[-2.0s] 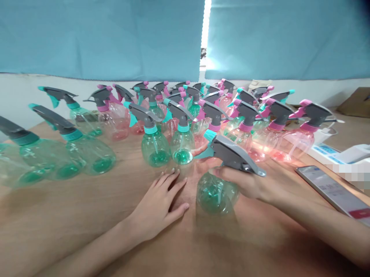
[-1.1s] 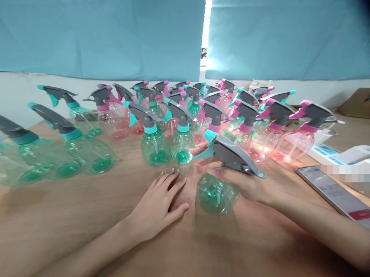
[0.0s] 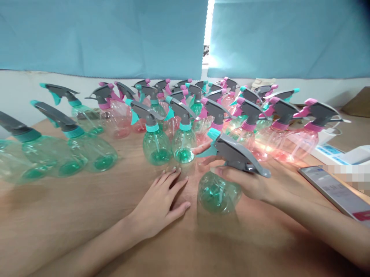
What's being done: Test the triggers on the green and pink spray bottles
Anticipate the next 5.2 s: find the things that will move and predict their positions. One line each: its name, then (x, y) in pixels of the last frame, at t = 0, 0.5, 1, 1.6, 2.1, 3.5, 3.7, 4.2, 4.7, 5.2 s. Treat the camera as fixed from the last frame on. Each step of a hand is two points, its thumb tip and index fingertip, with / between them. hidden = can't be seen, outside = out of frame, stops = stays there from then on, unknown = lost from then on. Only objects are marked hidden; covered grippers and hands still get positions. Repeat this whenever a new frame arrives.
right hand: (214, 170)/(205, 163) (213, 170)/(209, 175) (214, 170)/(232, 172) (218, 169)/(201, 163) (216, 169)/(196, 138) (218, 171)/(216, 173) (217, 173)/(226, 178) (220, 170)/(224, 172) (218, 165)/(198, 154) (217, 169)/(199, 153)

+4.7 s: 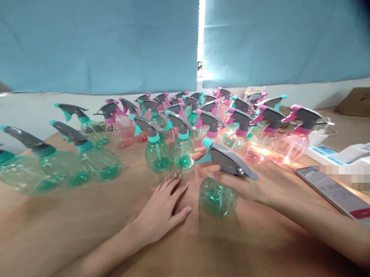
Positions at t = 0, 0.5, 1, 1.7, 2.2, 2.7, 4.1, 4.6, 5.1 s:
green spray bottle with grey and teal trigger: (220, 185) (220, 186) (219, 184) (221, 185) (215, 188) (179, 201) (125, 157) stops
green spray bottle with grey and teal trigger: (157, 150) (157, 150) (157, 150) (157, 150) (157, 150) (157, 150) (156, 155) (170, 186) (204, 197)
left hand: (189, 208)/(188, 186) (189, 208)/(188, 186) (189, 207)/(188, 185) (205, 212)/(201, 181) (221, 217)/(208, 175) (192, 221)/(178, 184) (129, 160)/(116, 148) (154, 205)/(147, 179) (217, 227)/(201, 185)
right hand: (213, 170)/(195, 161) (212, 174)/(195, 160) (214, 174)/(197, 166) (211, 173)/(218, 174) (206, 172)/(201, 168) (154, 188)/(150, 175) (141, 133)/(148, 130) (153, 163)/(165, 163) (208, 221)/(200, 176)

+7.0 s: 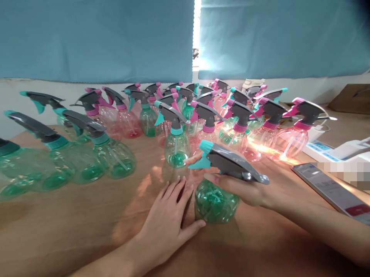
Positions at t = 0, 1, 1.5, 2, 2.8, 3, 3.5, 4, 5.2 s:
right hand: (205, 175)/(184, 163) (203, 176)/(184, 159) (204, 175)/(188, 160) (204, 167)/(229, 174) unknown

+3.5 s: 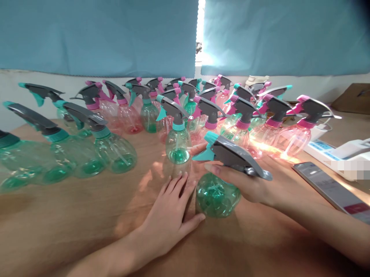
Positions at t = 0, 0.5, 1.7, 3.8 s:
right hand: (207, 166)/(197, 166) (207, 167)/(224, 177) (207, 167)/(192, 154) (209, 165)/(206, 168)

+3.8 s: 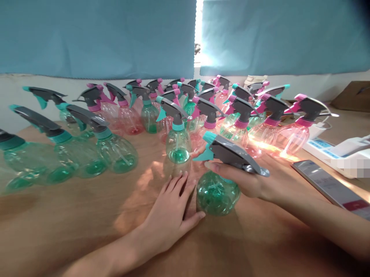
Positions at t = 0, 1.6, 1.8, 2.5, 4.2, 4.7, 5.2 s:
green spray bottle with grey and teal trigger: (221, 182) (220, 181) (220, 181) (191, 182) (148, 144) stops
green spray bottle with grey and teal trigger: (178, 139) (178, 139) (178, 139) (178, 139) (190, 172) (218, 213) (230, 195)
left hand: (204, 214)/(198, 181) (204, 214)/(198, 180) (203, 214)/(198, 180) (196, 210)/(184, 173) (157, 174)/(149, 154) (232, 228)/(210, 178) (245, 231)/(234, 175)
right hand: (208, 163)/(205, 166) (207, 164)/(213, 166) (210, 165)/(218, 165) (172, 166)/(169, 162) (181, 140)/(179, 124) (216, 215)/(209, 169) unknown

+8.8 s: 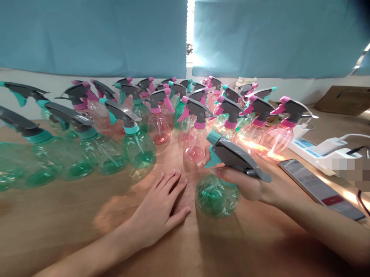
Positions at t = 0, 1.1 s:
right hand: (214, 171)/(214, 172) (206, 166)/(194, 158)

